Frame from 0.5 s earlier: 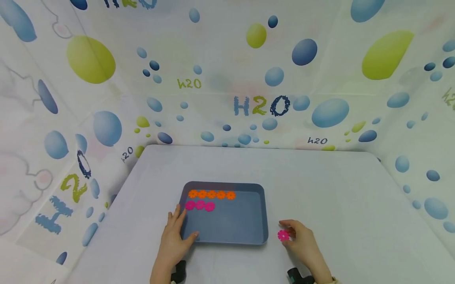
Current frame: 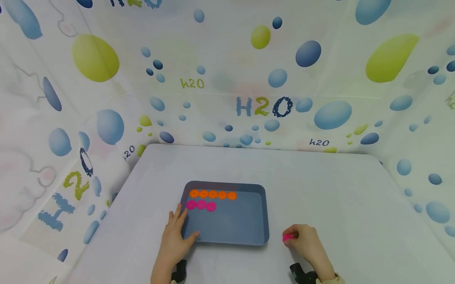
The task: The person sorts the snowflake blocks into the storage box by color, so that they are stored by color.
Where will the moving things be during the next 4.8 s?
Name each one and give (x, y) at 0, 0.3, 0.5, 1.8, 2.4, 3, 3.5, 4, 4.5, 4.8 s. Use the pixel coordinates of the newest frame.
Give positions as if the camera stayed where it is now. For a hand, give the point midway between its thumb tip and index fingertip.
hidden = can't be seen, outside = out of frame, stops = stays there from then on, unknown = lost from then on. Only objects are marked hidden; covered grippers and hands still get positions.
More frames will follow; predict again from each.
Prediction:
pink snowflake block: (288, 237) (272, 216) (257, 198) (221, 207) stops
pink snowflake block: (308, 236) (308, 236) (308, 236) (308, 236) (308, 236) (308, 236) (308, 236) (306, 238) (288, 223) (257, 202)
right hand: (280, 238) (267, 213) (251, 196) (216, 208) (238, 187) (296, 213) (297, 234) (299, 236) (281, 222) (251, 201)

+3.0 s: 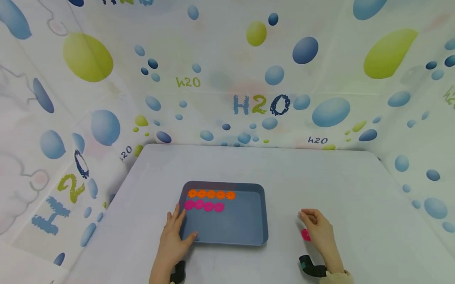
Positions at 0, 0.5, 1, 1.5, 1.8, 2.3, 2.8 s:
pink snowflake block: (306, 235) (306, 235) (304, 237) (286, 223) (255, 202) (232, 206) (229, 208)
right hand: (294, 211) (296, 232) (297, 235) (280, 221) (249, 201) (228, 204) (225, 209)

